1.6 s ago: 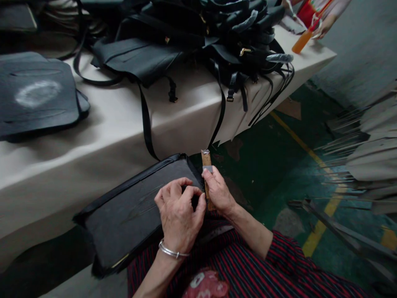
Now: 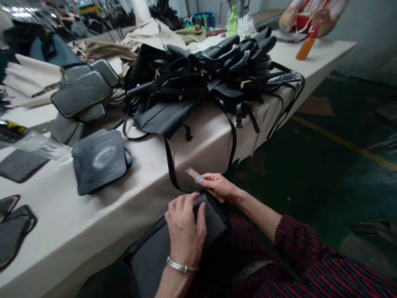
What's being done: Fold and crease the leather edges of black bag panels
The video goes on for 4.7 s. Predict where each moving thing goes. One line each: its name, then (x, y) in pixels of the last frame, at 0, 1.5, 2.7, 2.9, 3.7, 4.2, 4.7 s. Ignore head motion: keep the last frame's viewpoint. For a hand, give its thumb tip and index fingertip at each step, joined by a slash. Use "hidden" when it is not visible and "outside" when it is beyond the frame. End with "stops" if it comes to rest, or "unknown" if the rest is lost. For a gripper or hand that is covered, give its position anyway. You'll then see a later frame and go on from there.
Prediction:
wooden creasing tool with grey tape: (202, 182) (201, 161) (157, 211) (121, 240) (120, 274) (118, 261) (86, 234)
black leather bag with grey base: (174, 244) (171, 244) (161, 260) (164, 256) (164, 255) (145, 281) (135, 279)
left hand: (203, 205)/(202, 198) (198, 204)/(201, 193) (141, 267)/(128, 258) (119, 268)/(113, 262) (117, 276)/(118, 276) (105, 283)/(117, 264) (120, 261)/(130, 246)
right hand: (199, 181)/(197, 183) (197, 164)/(199, 163) (165, 220)/(164, 217) (129, 242)/(125, 241) (127, 270)/(124, 255) (119, 266)/(126, 259) (74, 241)/(90, 240)

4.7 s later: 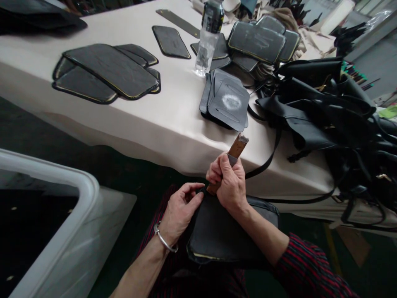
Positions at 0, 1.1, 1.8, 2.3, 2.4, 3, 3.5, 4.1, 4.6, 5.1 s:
wooden creasing tool with grey tape: (231, 159) outside (208, 275) (214, 244) (237, 234) (219, 252) (221, 256) (198, 273) (222, 277) (213, 224)
black leather bag with grey base: (231, 230) (242, 234) (239, 231) (240, 229) (241, 231) (241, 239) (246, 245) (245, 232) (244, 237) (244, 234)
left hand: (204, 192)/(203, 185) (189, 266)/(199, 249) (199, 259)/(193, 257) (199, 251)/(195, 255) (201, 252)/(194, 258) (201, 259)/(184, 242) (194, 252)/(184, 250) (195, 248)/(192, 260) (186, 255)/(185, 246) (188, 242)/(182, 252)
right hand: (222, 154)/(223, 163) (224, 274)/(211, 257) (221, 263)/(213, 261) (226, 244)/(226, 244) (225, 250)/(232, 247) (225, 261)/(227, 253) (223, 266)/(216, 266) (211, 269)/(204, 259) (228, 296)/(214, 285) (216, 243)/(216, 248)

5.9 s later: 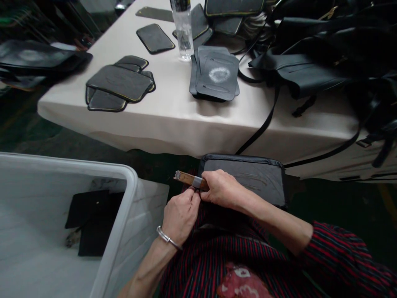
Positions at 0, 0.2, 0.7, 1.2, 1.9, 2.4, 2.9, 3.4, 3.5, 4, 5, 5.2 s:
wooden creasing tool with grey tape: (195, 181) (197, 179) (188, 214) (198, 194) (221, 193) (223, 195) (224, 196) (224, 205) (228, 207) (260, 218) (218, 131) (216, 134)
black leather bag with grey base: (243, 181) (243, 184) (243, 183) (244, 182) (245, 180) (243, 180) (244, 181) (241, 186) (240, 184) (235, 186) (224, 176) (226, 176)
left hand: (196, 193)/(197, 202) (198, 195)/(198, 196) (198, 197)/(195, 193) (199, 197)/(196, 194) (201, 201)/(201, 189) (200, 199)/(202, 190) (201, 196)/(206, 191) (198, 184)/(197, 176) (202, 183)/(197, 176) (196, 195)/(196, 180) (200, 176)/(200, 164) (202, 175)/(202, 162)
right hand: (202, 193)/(205, 189) (207, 191)/(207, 187) (197, 220)/(201, 231) (197, 207)/(195, 215) (211, 199)/(214, 216) (205, 197)/(203, 208) (208, 193)/(205, 211) (224, 208)/(210, 224) (229, 212)/(214, 219) (240, 200)/(241, 218) (199, 123)/(208, 144) (197, 131)/(205, 147)

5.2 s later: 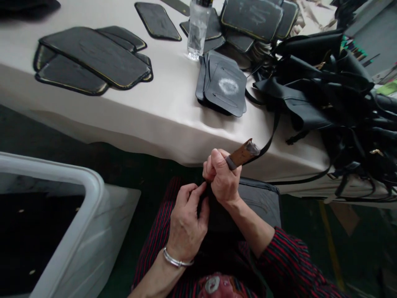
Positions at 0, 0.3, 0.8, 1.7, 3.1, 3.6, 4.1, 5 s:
wooden creasing tool with grey tape: (236, 159) (250, 159) (237, 155) (223, 242) (305, 237) (294, 192) (290, 189) (347, 126)
black leather bag with grey base: (241, 211) (241, 216) (247, 214) (247, 214) (262, 210) (277, 193) (256, 187) (261, 210)
black leather panel with rounded corners: (226, 85) (226, 85) (226, 85) (226, 85) (226, 85) (226, 85) (224, 89) (243, 141)
left hand: (204, 200)/(206, 184) (205, 199)/(210, 188) (206, 199)/(212, 190) (213, 233)/(217, 198) (256, 232)/(262, 189) unknown
right hand: (213, 151)/(217, 171) (230, 147)/(234, 170) (216, 147)/(220, 166) (207, 242)/(203, 241) (295, 234)/(288, 224) (280, 192)/(273, 190) (276, 185)/(275, 190) (351, 133)/(300, 134)

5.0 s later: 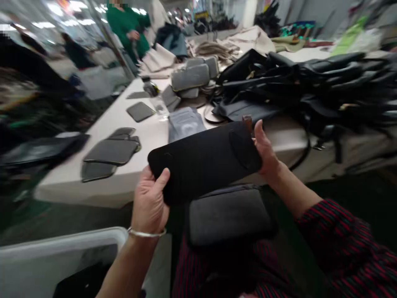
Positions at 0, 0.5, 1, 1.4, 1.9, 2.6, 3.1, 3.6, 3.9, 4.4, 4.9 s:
wooden creasing tool with grey tape: (248, 127) (277, 196) (271, 186) (275, 187) (271, 186) (270, 189) (268, 189) (264, 193) (269, 187) (272, 186) (254, 205)
black leather panel with rounded corners: (205, 162) (219, 228) (225, 227) (234, 225) (232, 224) (233, 224) (233, 226) (227, 223) (228, 220) (224, 219) (229, 219)
right hand: (250, 131)/(229, 143) (265, 202)/(263, 190) (260, 190)/(256, 184) (258, 192)/(260, 187) (256, 191)/(255, 185) (256, 191)/(256, 185) (256, 191)/(255, 185) (261, 195)/(257, 187) (259, 190)/(256, 186) (261, 191)/(256, 187) (247, 219)/(253, 199)

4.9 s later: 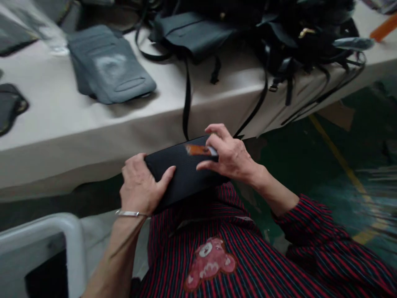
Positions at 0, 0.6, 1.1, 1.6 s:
wooden creasing tool with grey tape: (203, 150) (163, 177) (161, 182) (166, 189)
black leather bag with grey base: hidden (176, 184) (164, 198) (169, 185)
black leather panel with rounded corners: (185, 171) (168, 165) (155, 178) (165, 169)
left hand: (173, 167)/(147, 156) (154, 173)/(127, 158) (131, 209)/(129, 199) (131, 180)/(123, 158)
right hand: (195, 165)/(202, 145) (176, 201)/(163, 173) (175, 201)/(143, 174) (171, 182)/(149, 173)

